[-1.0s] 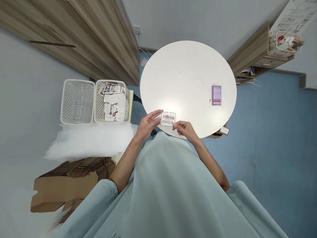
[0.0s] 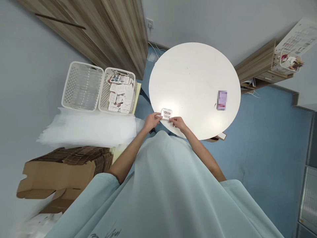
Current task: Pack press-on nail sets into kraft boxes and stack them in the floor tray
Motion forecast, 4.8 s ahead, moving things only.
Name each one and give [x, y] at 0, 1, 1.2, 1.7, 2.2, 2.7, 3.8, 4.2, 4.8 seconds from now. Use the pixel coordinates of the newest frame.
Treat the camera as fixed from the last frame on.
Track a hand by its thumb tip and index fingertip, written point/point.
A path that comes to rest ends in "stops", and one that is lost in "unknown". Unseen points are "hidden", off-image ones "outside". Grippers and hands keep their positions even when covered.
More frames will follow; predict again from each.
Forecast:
white foam wrapping sheet: [90, 128] [90, 128] [90, 128] [90, 129] [90, 130] [94, 129] [99, 120] [144, 96] [184, 108]
left hand: [164, 116]/[162, 115] [128, 122]/[128, 120] [109, 128]/[103, 125] [106, 131]/[105, 129] [104, 132]/[105, 130] [113, 132]/[116, 132] [105, 129]/[106, 127] [151, 120]/[154, 119] [177, 114]/[173, 109]
right hand: [168, 118]/[169, 123] [151, 117]/[155, 120] [137, 120]/[140, 121] [124, 124]/[127, 125] [121, 124]/[124, 126] [131, 125]/[133, 126] [119, 119]/[123, 104] [162, 109]/[162, 105] [197, 113]/[199, 110]

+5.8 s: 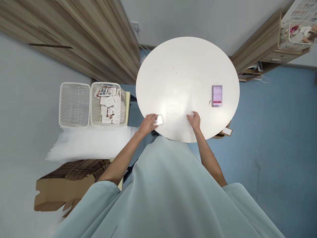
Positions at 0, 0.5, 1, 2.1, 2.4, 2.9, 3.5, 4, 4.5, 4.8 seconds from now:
clear press-on nail case: [158, 120] [175, 122] [175, 123] [173, 125] [173, 125] hidden hidden hidden hidden hidden
white foam wrapping sheet: [178, 106] [179, 106] [179, 106] [174, 107] [174, 107] [174, 106] [172, 106] [171, 103] stops
left hand: [157, 126]/[160, 116] [173, 127]/[177, 119] [171, 128]/[176, 119] [168, 124]/[168, 125] [168, 124]/[168, 125] [174, 132]/[177, 123] [170, 132]/[175, 124] [170, 123]/[168, 118] [168, 117]/[168, 111] [169, 118]/[174, 112]
right hand: [188, 115]/[191, 113] [191, 125]/[194, 124] [191, 128]/[190, 128] [175, 125]/[175, 126] [178, 124]/[180, 124] [177, 125]/[178, 126] [182, 131]/[177, 122] [177, 121]/[177, 119] [177, 117]/[177, 113] [175, 121]/[173, 113]

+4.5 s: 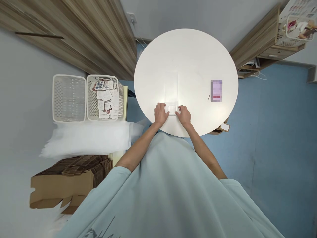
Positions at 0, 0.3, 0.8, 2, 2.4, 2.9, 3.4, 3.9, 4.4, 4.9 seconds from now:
white foam wrapping sheet: [171, 96] [171, 97] [171, 104] [171, 106] [171, 109] [171, 107] [171, 107] [170, 116] [171, 111] [169, 108]
left hand: [168, 112]/[167, 106] [168, 112]/[174, 106] [170, 122]/[170, 115] [169, 122]/[172, 114] [168, 121]/[168, 115] [167, 111]/[165, 108] [168, 112]/[171, 104] [169, 124]/[170, 113] [168, 112]/[166, 114] [167, 110]/[163, 109]
right hand: [176, 111]/[177, 108] [174, 116]/[172, 107] [174, 122]/[175, 115] [173, 122]/[172, 112] [173, 120]/[173, 116] [175, 111]/[177, 107] [174, 112]/[172, 105] [172, 125]/[172, 117] [176, 112]/[177, 114] [176, 109]/[175, 103]

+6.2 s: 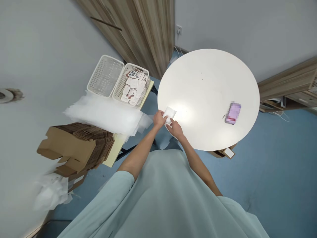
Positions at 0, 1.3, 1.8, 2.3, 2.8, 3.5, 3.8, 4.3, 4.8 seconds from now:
brown kraft folding box: [67, 149] [53, 155] [54, 155] outside [122, 132] [198, 123] [199, 123] [198, 122] [200, 120]
left hand: [167, 116]/[164, 114] [86, 158]/[92, 156] [86, 157]/[92, 155] outside [125, 145]/[134, 143] [187, 134]/[194, 134] [185, 136]/[190, 130] [179, 131]/[184, 131] unknown
right hand: [167, 125]/[170, 119] [97, 162]/[96, 152] [104, 158]/[103, 149] [83, 162]/[88, 157] [162, 135]/[166, 136] [212, 137]/[209, 139] [214, 134]/[217, 130] [198, 125]/[208, 113] [196, 134]/[205, 119]

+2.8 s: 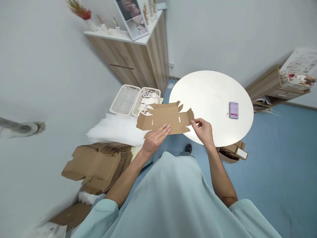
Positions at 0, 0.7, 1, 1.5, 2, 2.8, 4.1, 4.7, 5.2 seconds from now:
brown kraft folding box: [165, 119] [210, 120] [211, 119] [210, 119] [210, 117] [211, 117] [210, 117] stops
left hand: [162, 135]/[172, 129] [201, 134]/[207, 133] [200, 135]/[203, 129] [194, 131]/[198, 131] unknown
right hand: [191, 121]/[192, 124] [224, 130]/[222, 133] [225, 126]/[226, 124] [209, 123]/[214, 112] [209, 131]/[213, 116] [209, 130]/[212, 117] [223, 128]/[223, 131] [216, 125]/[215, 127] [216, 126]/[215, 126]

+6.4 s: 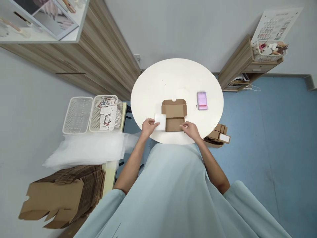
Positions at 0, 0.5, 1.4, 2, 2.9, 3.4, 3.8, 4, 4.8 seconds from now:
white foam wrapping sheet: [160, 122] [174, 123] [174, 123] [174, 121] hidden hidden hidden hidden hidden
brown kraft folding box: [174, 117] [174, 114] [174, 114] [173, 113] [175, 119] [175, 121] [175, 123] [176, 123] [175, 120]
left hand: [159, 123]/[155, 122] [172, 124]/[170, 122] [170, 125]/[172, 122] [164, 108]/[160, 103] [167, 127]/[164, 116] [166, 130]/[168, 123] [167, 133]/[169, 127] [167, 131]/[169, 129] [166, 130]/[167, 124]
right hand: [181, 125]/[182, 127] [180, 124]/[180, 123] [179, 123]/[178, 122] [181, 106]/[185, 102] [183, 126]/[186, 116] [184, 130]/[182, 124] [185, 131]/[182, 130] [186, 131]/[183, 128] [185, 127]/[185, 123]

